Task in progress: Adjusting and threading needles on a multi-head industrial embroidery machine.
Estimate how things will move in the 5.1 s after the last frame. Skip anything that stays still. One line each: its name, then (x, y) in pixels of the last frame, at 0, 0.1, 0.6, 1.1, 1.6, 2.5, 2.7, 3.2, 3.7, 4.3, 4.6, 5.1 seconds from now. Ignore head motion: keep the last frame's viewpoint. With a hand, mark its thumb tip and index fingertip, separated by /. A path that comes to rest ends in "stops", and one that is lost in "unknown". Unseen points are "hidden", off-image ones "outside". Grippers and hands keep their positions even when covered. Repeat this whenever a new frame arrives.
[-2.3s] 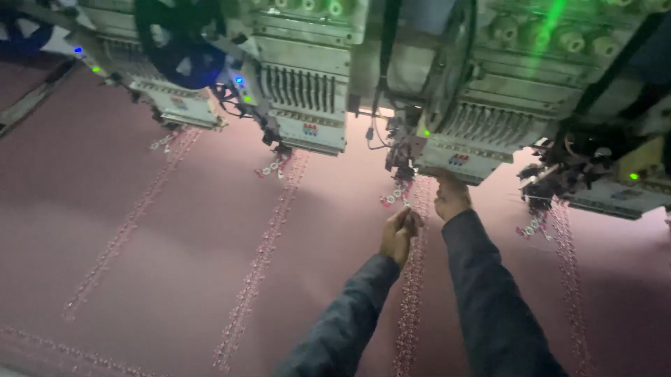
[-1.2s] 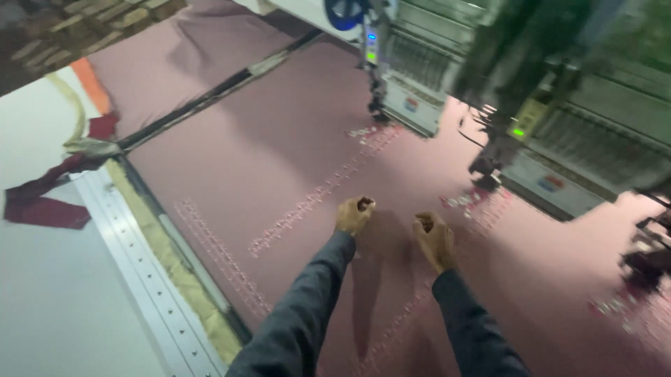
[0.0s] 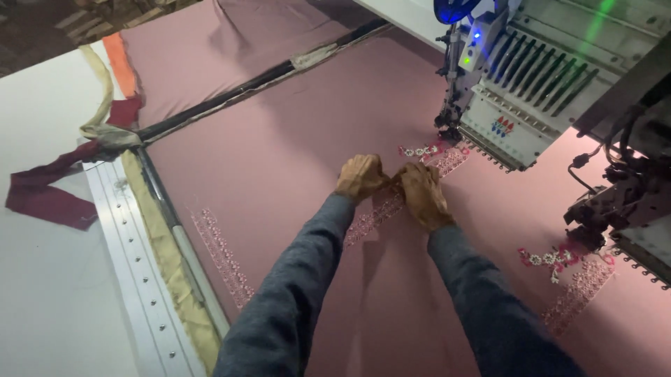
loose white thread piece: (391, 180) (390, 180) (397, 182) (404, 184) (412, 186) hidden hidden hidden hidden outside outside hidden
left hand: (388, 178)/(379, 174) (381, 177)/(373, 174) (381, 193)/(385, 189) (401, 188)/(395, 184) (407, 193)/(399, 189) (482, 297)/(496, 287) outside outside outside outside outside outside
right hand: (403, 185)/(399, 183) (408, 196)/(401, 182) (413, 183)/(413, 182) (413, 190)/(413, 182) (418, 195)/(414, 182) (487, 310)/(498, 265) outside outside unknown

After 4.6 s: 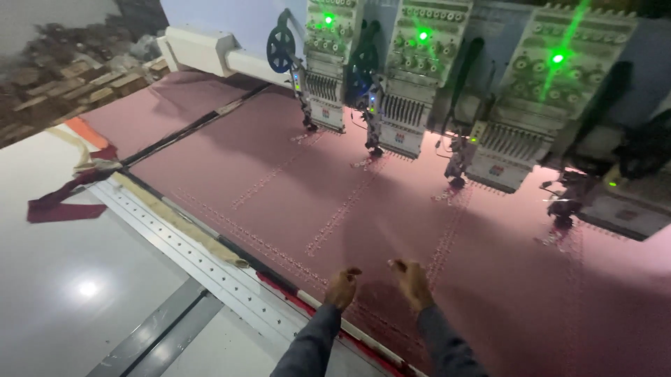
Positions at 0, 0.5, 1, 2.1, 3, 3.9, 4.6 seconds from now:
left hand: (354, 279)/(362, 272) (343, 280)/(356, 262) (380, 296)/(380, 273) (378, 304)/(381, 305) (371, 361)/(374, 358) outside unknown
right hand: (385, 262)/(387, 264) (376, 288)/(386, 261) (384, 298)/(386, 274) (406, 320)/(403, 296) (386, 367)/(383, 351) outside unknown

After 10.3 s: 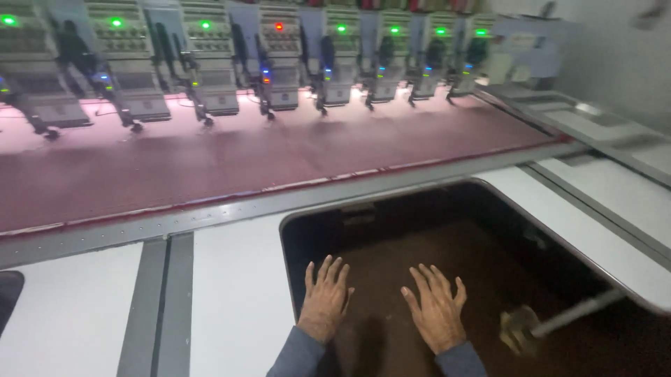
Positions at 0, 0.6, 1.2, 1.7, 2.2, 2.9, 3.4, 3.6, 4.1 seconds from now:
left hand: (352, 289)/(346, 265) (328, 200)/(318, 187) (291, 145)/(286, 132) (275, 123)/(275, 114) (268, 93)/(267, 95) (270, 80)/(268, 81) (272, 96)/(271, 98) (275, 87)/(276, 86) (274, 89)/(270, 89)
right hand: (405, 292)/(412, 271) (357, 184)/(355, 177) (307, 133)/(306, 131) (283, 119)/(285, 115) (277, 99)/(277, 96) (277, 88)/(276, 87) (275, 90)/(272, 88) (278, 98)/(276, 98) (277, 86)/(275, 79)

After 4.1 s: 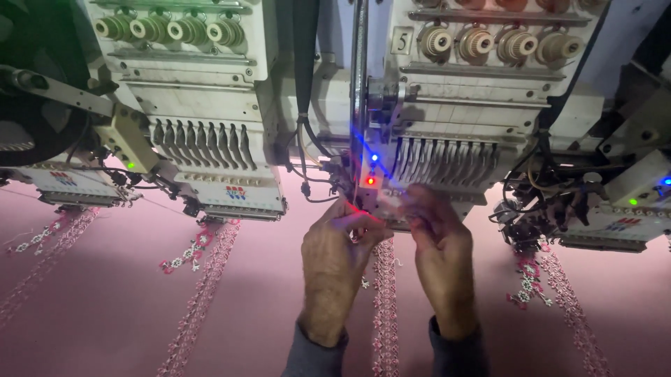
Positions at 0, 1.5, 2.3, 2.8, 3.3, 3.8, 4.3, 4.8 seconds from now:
thin embroidery needle thread: (386, 216) (377, 222) (389, 219) (391, 204) (393, 204) (396, 208) (371, 228) (382, 233)
left hand: (396, 234)/(382, 227) (365, 230)/(367, 229) (381, 219)/(386, 238) (377, 202)/(391, 206) (384, 206)/(391, 196) (384, 210)/(390, 209) (369, 230)/(370, 228) (367, 245)/(371, 248)
right hand: (412, 218)/(411, 194) (385, 227)/(390, 216) (406, 205)/(413, 200) (406, 204)/(416, 199) (401, 205)/(409, 203) (404, 204)/(411, 198) (377, 233)/(380, 226) (397, 223)/(401, 216)

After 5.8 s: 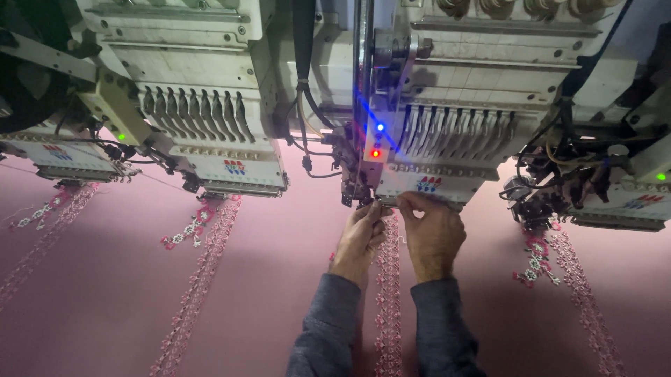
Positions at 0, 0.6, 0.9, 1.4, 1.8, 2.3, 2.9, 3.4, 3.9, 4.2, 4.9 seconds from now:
thin embroidery needle thread: (387, 205) (384, 204) (384, 202) (386, 222) (376, 231) (377, 216) (377, 217) (387, 235) (387, 217) (384, 212) (381, 205)
left hand: (378, 201)/(387, 204) (376, 200)/(384, 206) (377, 200)/(383, 205) (392, 244)/(387, 247) (377, 221)/(379, 213) (374, 226)/(375, 241) (374, 233)/(376, 246) (377, 266)/(383, 275) (393, 216)/(391, 209) (381, 212)/(382, 208) (381, 206)/(380, 203)
right hand: (400, 201)/(402, 197) (397, 202)/(399, 200) (394, 204)/(397, 202) (392, 217)/(395, 215) (381, 247)/(375, 235) (385, 216)/(379, 207) (385, 221)/(382, 211) (395, 219)/(391, 213) (387, 220)/(387, 219) (387, 223)/(386, 216) (388, 222)/(387, 207)

